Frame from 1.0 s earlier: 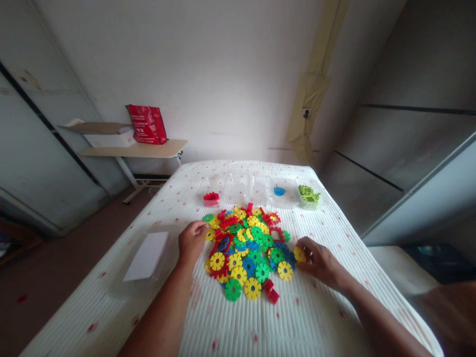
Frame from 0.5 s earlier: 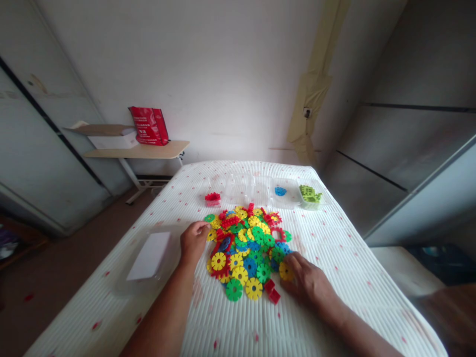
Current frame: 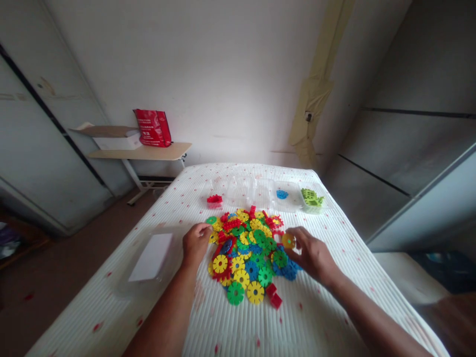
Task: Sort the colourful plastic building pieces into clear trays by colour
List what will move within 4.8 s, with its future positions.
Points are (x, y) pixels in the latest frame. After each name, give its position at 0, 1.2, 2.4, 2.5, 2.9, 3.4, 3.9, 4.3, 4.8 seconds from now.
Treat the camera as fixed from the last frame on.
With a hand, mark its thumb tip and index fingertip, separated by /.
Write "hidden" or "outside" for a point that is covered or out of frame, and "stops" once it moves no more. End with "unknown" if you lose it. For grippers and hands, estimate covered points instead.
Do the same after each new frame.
yellow flower-shaped disc: (288, 241) (260, 204) stops
yellow flower-shaped disc: (289, 242) (260, 205) (260, 205) (260, 205) (260, 205) (260, 205) hidden hidden hidden
yellow flower-shaped disc: hidden hidden hidden hidden (266, 231) (272, 225) (264, 199) stops
right hand: (289, 247)/(284, 236) (269, 233)/(264, 232) (271, 236)/(268, 228) (268, 238)/(265, 230) (265, 236)/(264, 228) (269, 228)/(268, 218) (264, 202)/(261, 193) (260, 230)/(255, 219) (261, 231)/(259, 221)

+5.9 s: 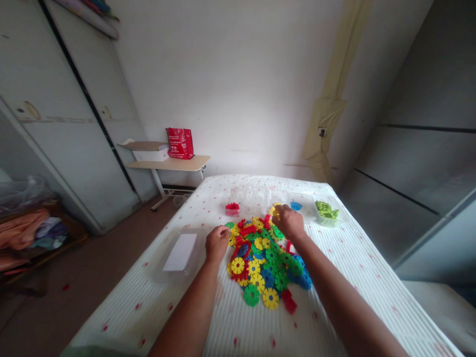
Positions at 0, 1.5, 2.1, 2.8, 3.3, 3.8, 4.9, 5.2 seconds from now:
green flower-shaped disc: hidden hidden hidden (268, 250) (260, 199) (255, 199) stops
green flower-shaped disc: hidden hidden (277, 241) (268, 248) (260, 201) (253, 211) stops
red plastic building piece: hidden hidden hidden (249, 230) (249, 230) (249, 230) (229, 199) (226, 196)
left hand: (227, 231)/(230, 231) (227, 231)/(229, 231) (227, 231)/(229, 231) (228, 231)/(230, 231) (227, 231)/(229, 231) (231, 232)/(233, 230) (229, 201)/(227, 197) (229, 200)/(224, 191)
right hand: (276, 217)/(276, 212) (280, 253)/(269, 242) (278, 252)/(274, 241) (270, 262)/(268, 253) (259, 204)/(259, 196) (283, 224)/(282, 227) (295, 237)/(295, 243) (295, 238)/(296, 244)

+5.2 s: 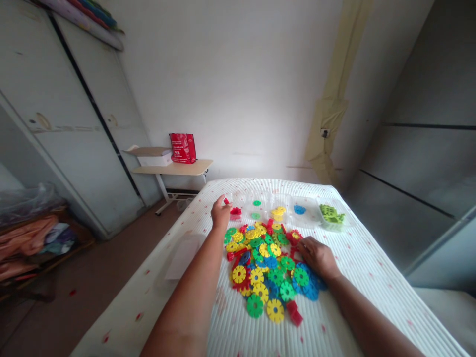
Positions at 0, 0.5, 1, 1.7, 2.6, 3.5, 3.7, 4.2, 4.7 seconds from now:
small red plastic building piece: hidden hidden (244, 229) (241, 203) stops
left hand: (230, 205)/(226, 196) (240, 229)/(244, 222) (242, 231)/(247, 229) (225, 199)/(228, 191) (227, 225)/(234, 220) (225, 242)/(232, 238) stops
right hand: (299, 244)/(300, 251) (299, 245)/(300, 251) (299, 245)/(300, 252) (298, 246)/(299, 252) (298, 245)/(299, 252) (312, 240)/(309, 242) (313, 239)/(310, 241) (312, 240)/(309, 241) (314, 253)/(311, 253)

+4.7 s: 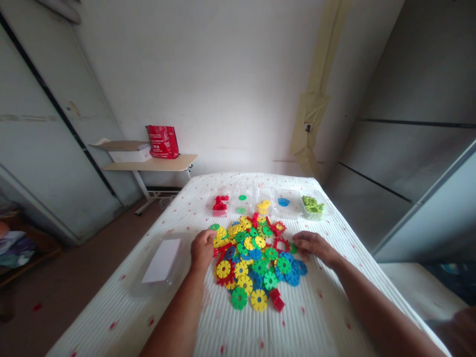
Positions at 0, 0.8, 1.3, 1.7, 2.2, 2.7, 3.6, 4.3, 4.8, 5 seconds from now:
blue flower-shaped disc: (300, 268) (301, 267) (304, 259) (291, 273) (301, 261) (299, 248) (284, 205) stops
blue flower-shaped disc: (292, 278) (292, 278) (292, 278) (292, 278) (301, 263) (299, 250) (284, 207) stops
left hand: (210, 237)/(216, 235) (210, 237)/(216, 235) (211, 237)/(217, 235) (211, 237)/(217, 235) (211, 236)/(217, 235) (212, 236)/(217, 235) (211, 236)/(217, 235) (212, 234)/(218, 234) (218, 235)/(218, 232) (221, 236)/(219, 228)
right hand: (295, 242)/(293, 242) (302, 275)/(294, 264) (301, 269)/(304, 261) (291, 283)/(289, 270) (301, 268)/(300, 263) (297, 255)/(297, 249) (286, 209)/(287, 203) (288, 238)/(286, 240) stops

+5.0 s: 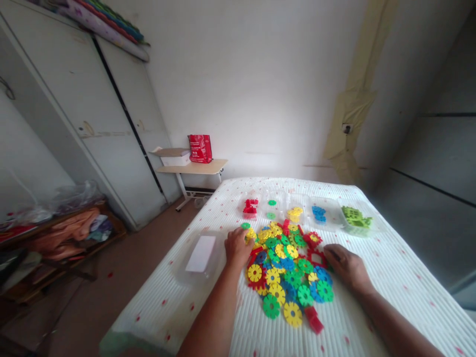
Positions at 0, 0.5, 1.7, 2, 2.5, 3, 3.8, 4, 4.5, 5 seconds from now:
green flower-shaped disc: (245, 226) (245, 226) hidden hidden hidden hidden (250, 223) (249, 226) (246, 236) (245, 237)
left hand: (252, 239)/(250, 231) (253, 238)/(251, 230) (254, 237)/(255, 230) (255, 236)/(254, 231) (256, 233)/(253, 230) (252, 233)/(252, 226) (251, 226)/(245, 223) (248, 227)/(243, 226) (241, 241)/(243, 237) unknown

